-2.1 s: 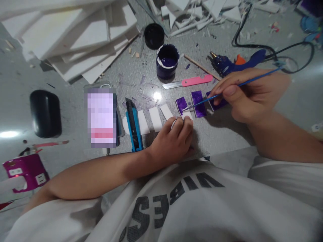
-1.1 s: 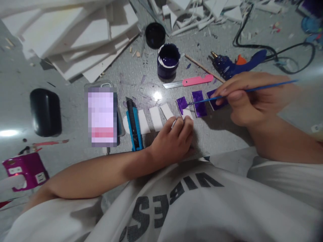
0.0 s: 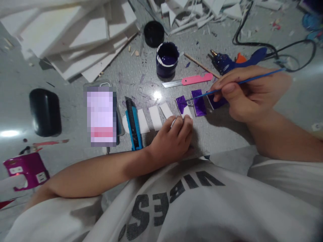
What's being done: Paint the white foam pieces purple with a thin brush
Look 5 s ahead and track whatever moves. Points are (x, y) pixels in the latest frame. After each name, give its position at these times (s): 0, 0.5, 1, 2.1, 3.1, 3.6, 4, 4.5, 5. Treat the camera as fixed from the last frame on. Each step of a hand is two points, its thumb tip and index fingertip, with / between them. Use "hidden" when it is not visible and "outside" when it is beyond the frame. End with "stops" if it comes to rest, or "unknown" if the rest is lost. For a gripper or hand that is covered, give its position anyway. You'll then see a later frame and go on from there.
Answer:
thin blue paintbrush: (233, 85) (233, 83) (227, 84) (231, 87) (236, 84) (241, 81) (241, 81) (241, 84) (241, 85)
right hand: (216, 86)/(209, 93) (216, 84)/(208, 89) (213, 83)/(208, 86) (215, 87)/(207, 91) (220, 84)/(213, 90) (225, 80)/(212, 87) (223, 81)/(213, 88) (223, 87)/(213, 90) (223, 87)/(214, 91)

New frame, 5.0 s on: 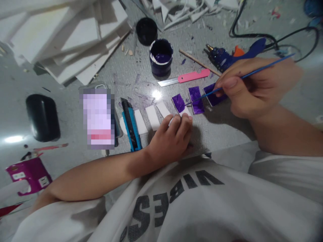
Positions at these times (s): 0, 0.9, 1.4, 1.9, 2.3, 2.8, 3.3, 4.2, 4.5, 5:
thin blue paintbrush: (239, 80) (236, 81) (240, 79) (234, 82) (233, 79) (232, 81) (244, 74) (239, 84) (232, 90) (229, 91)
left hand: (192, 141)/(190, 118) (193, 141)/(190, 117) (190, 142)/(190, 118) (191, 141)/(190, 117) (192, 141)/(190, 117) (192, 141)/(190, 118) (191, 141)/(190, 118) (195, 149)/(190, 126) (190, 154)/(193, 128) (190, 155)/(192, 128)
right hand: (219, 84)/(211, 87) (217, 85)/(212, 88) (217, 88)/(213, 90) (216, 85)/(209, 90) (217, 80)/(210, 87) (214, 86)/(208, 91) (231, 72)/(217, 81) (216, 90)/(212, 92) (209, 94)/(206, 100) (209, 93)/(206, 99)

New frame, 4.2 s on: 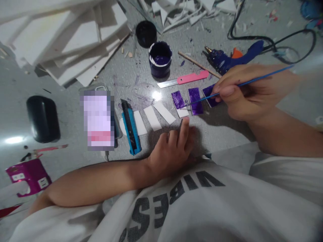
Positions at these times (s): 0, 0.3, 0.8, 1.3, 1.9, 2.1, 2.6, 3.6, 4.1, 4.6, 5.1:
thin blue paintbrush: (237, 86) (230, 92) (228, 93) (231, 89) (222, 92) (225, 90) (223, 91) (233, 89) (236, 89) (236, 89) (232, 87)
left hand: (195, 151)/(189, 127) (189, 156)/(192, 130) (189, 157)/(192, 130) (190, 157)/(191, 130) (190, 156)/(192, 130) (190, 157)/(191, 130) (190, 156)/(191, 130) (190, 155)/(191, 130) (190, 156)/(191, 130) stops
right hand: (214, 92)/(211, 94) (207, 96)/(205, 102) (208, 95)/(205, 100) (211, 91)/(206, 98) (205, 94)/(203, 100) (207, 94)/(203, 100) (204, 95)/(201, 100) (211, 96)/(204, 99) (213, 96)/(204, 98) (217, 94)/(207, 98) (222, 89)/(205, 95)

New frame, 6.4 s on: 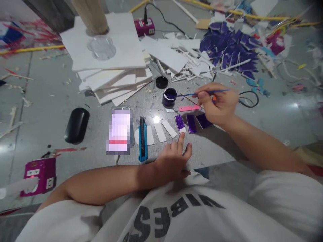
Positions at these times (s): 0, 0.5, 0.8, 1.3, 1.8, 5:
thin blue paintbrush: (201, 93) (186, 86) (189, 83) (191, 84) (182, 82) hidden
left hand: (187, 171)/(189, 144) (189, 171)/(189, 144) (195, 168)/(202, 161) (195, 170)/(198, 172) (200, 174)/(195, 171) (184, 171)/(191, 148)
right hand: (198, 92)/(192, 97) (181, 84)/(179, 88) (178, 81)/(181, 85) (182, 82)/(183, 86) (172, 82)/(176, 86) unknown

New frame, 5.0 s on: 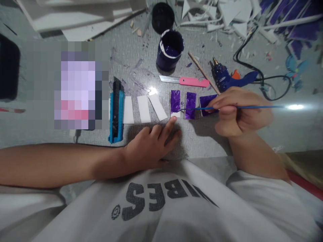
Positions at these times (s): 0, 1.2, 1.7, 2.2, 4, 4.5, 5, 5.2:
thin blue paintbrush: hidden (226, 110) (224, 111) (223, 113) (220, 112) (218, 113) (220, 112) (220, 111)

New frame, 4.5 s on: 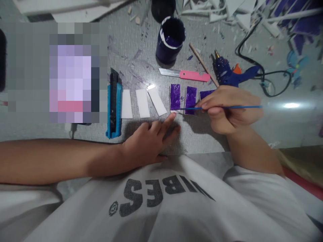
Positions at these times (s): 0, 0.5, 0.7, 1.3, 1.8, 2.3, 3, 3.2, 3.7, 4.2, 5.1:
thin blue paintbrush: (219, 108) (221, 106) (221, 105) (220, 106) (229, 104) (228, 106) (226, 108) (228, 107) (236, 103) (232, 102) (225, 103)

